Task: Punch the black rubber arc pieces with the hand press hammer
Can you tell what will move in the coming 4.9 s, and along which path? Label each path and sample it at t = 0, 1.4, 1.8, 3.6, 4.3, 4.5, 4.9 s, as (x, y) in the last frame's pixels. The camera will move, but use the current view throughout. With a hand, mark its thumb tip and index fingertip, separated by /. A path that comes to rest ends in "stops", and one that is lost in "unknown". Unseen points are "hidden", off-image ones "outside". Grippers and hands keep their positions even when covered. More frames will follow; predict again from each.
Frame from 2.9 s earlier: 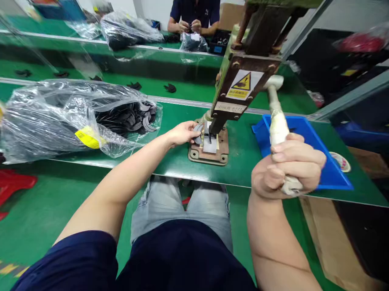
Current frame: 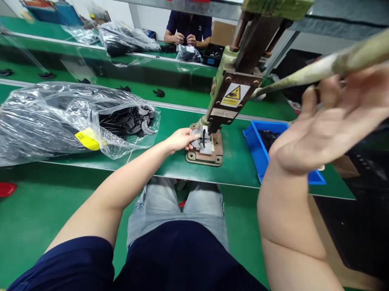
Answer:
tape-wrapped press lever: (322, 70) (313, 81) stops
black rubber arc piece: (196, 140) (185, 165) (188, 166) (190, 99) stops
small black strip: hidden hidden hidden (288, 160) (204, 178) (205, 179) (207, 144)
left hand: (203, 136)/(194, 138) (191, 160)/(183, 158) (193, 164)/(185, 159) (175, 145)/(174, 143) (196, 184)/(199, 179) (197, 187)/(200, 181) (197, 146)/(197, 143)
right hand: (321, 117)/(325, 100) (195, 171)/(194, 167) (195, 171)/(193, 168) (287, 154)/(292, 160) (206, 183)/(204, 179) (204, 185)/(203, 181) (293, 130)/(297, 114)

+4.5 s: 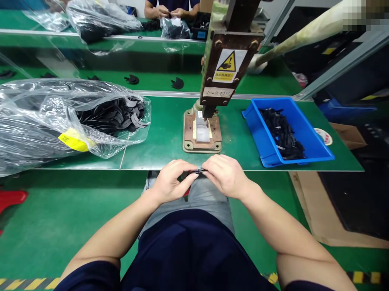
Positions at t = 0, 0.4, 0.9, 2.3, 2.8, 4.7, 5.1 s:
tape-wrapped press lever: (316, 30) (316, 30) (325, 70) (267, 108) (269, 107) stops
small black strip: (199, 171) (195, 131) (206, 123) stops
black rubber arc piece: hidden hidden hidden (161, 123) (170, 114) (200, 126) (200, 126)
left hand: (196, 177)/(198, 171) (192, 134)/(192, 130) (198, 126)/(203, 126) (157, 121)/(155, 117) (175, 121)/(170, 122) (207, 122)/(202, 123) (205, 121)/(199, 125)
right hand: (203, 174)/(202, 171) (303, 98)/(309, 76) (379, 69)/(367, 67) (257, 149)/(261, 151) (259, 149)/(262, 151) (260, 143)/(265, 148) (260, 147)/(264, 148)

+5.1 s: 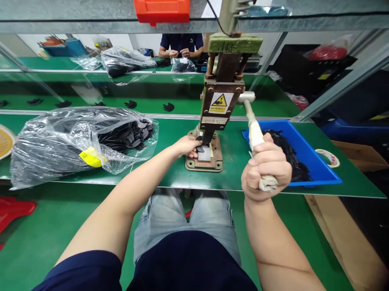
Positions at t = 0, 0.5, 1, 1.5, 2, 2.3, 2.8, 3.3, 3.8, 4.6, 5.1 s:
tape-wrapped press lever: (256, 136) (255, 133) (254, 133) (254, 135) (253, 134) (253, 135) (252, 134) (291, 95) (312, 69) stops
small black strip: (205, 145) (205, 145) (205, 145) (205, 145) (205, 145) (205, 145) (205, 145) (202, 145) (198, 170) hidden hidden
black rubber arc piece: (200, 145) (200, 145) (202, 145) (202, 145) (202, 145) (202, 145) (202, 145) (201, 144) (198, 168) (192, 178) (192, 172)
black rubber arc piece: hidden hidden hidden (159, 133) (195, 138) (194, 141) (194, 142) (194, 143) (188, 166) (186, 178) (191, 174)
left hand: (205, 141)/(200, 145) (205, 142)/(203, 143) (134, 147)/(135, 138) (164, 134)/(162, 134) (198, 137)/(191, 142) (199, 140)/(193, 143) (200, 141)/(191, 144) (200, 141)/(193, 145) (196, 165)/(186, 169) (190, 170)/(181, 166) (197, 173)/(185, 179)
right hand: (248, 170)/(253, 170) (247, 173)/(255, 172) (249, 172)/(255, 172) (247, 173)/(255, 171) (245, 172)/(254, 170) (245, 173)/(255, 171) (248, 171)/(256, 170) (302, 112)/(345, 66) (198, 173)/(201, 164) (198, 180)/(196, 176) (196, 182)/(194, 180)

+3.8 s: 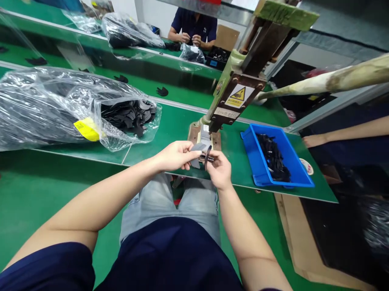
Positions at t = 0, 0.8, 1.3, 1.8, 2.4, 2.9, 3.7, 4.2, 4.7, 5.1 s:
black rubber arc piece: (207, 157) (202, 164) (201, 159) hidden hidden hidden hidden hidden hidden hidden
black rubber arc piece: (197, 154) (195, 164) (200, 162) (193, 145) (183, 92) stops
small black strip: hidden hidden hidden hidden hidden hidden hidden (282, 157) (243, 160) (202, 164)
left hand: (205, 154)/(193, 157) (198, 158)/(189, 153) (202, 162)/(190, 166) (195, 142)/(186, 149) (191, 109)/(188, 113) (185, 130)/(181, 131) (183, 138)/(177, 139) (168, 132)/(164, 131) (141, 135)/(145, 138) (169, 155)/(166, 160)
right hand: (203, 162)/(206, 155) (202, 169)/(200, 165) (200, 170)/(197, 168) (211, 168)/(213, 157) (251, 185)/(251, 179) (262, 166)/(266, 164) (255, 166)/(259, 165) (283, 158)/(284, 158) unknown

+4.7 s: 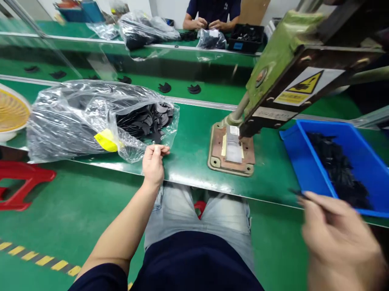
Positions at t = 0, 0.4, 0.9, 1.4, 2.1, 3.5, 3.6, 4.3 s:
tape-wrapped press lever: (368, 76) (368, 76) (368, 76) (368, 76) hidden (337, 142) (336, 142) (339, 145)
small black strip: (290, 181) (234, 190) (225, 198) (233, 208) (242, 143) stops
black rubber arc piece: hidden hidden hidden hidden hidden (161, 138) (162, 139) (226, 143)
left hand: (157, 147)/(162, 148) (189, 167)/(186, 173) (221, 206)/(223, 197) (227, 215)/(226, 208) (236, 141)/(230, 140) (149, 138)/(159, 133) (151, 140)/(162, 135) (209, 134)/(198, 137)

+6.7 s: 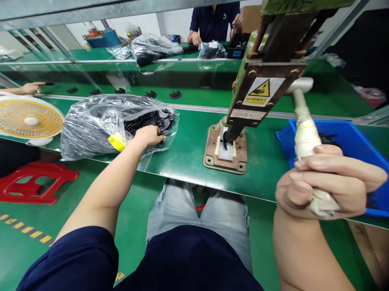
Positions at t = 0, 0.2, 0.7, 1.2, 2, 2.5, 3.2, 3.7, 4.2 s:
tape-wrapped press lever: (307, 137) (305, 136) (305, 137) (299, 138) (298, 138) (325, 115) outside stops
small black strip: (227, 141) (227, 141) (227, 141) (227, 141) (227, 141) (227, 141) (218, 160) (222, 175) hidden
black rubber arc piece: (225, 141) (225, 141) (225, 141) (225, 141) (225, 141) (225, 141) (215, 157) (217, 173) (211, 167)
black rubber arc piece: (162, 133) (162, 133) (176, 127) (220, 137) (216, 139) (217, 140) (205, 157) (208, 170) (209, 171)
left hand: (165, 137)/(159, 134) (166, 140)/(159, 135) (179, 132)/(173, 138) (227, 137)/(219, 143) (222, 138)/(216, 142) (225, 139)/(215, 143) (212, 153)/(200, 160) (217, 168)/(202, 172) (210, 166)/(200, 166)
right hand: (291, 181)/(294, 174) (293, 181)/(296, 175) (294, 180)/(294, 176) (295, 179)/(297, 177) (300, 181)/(302, 177) unknown

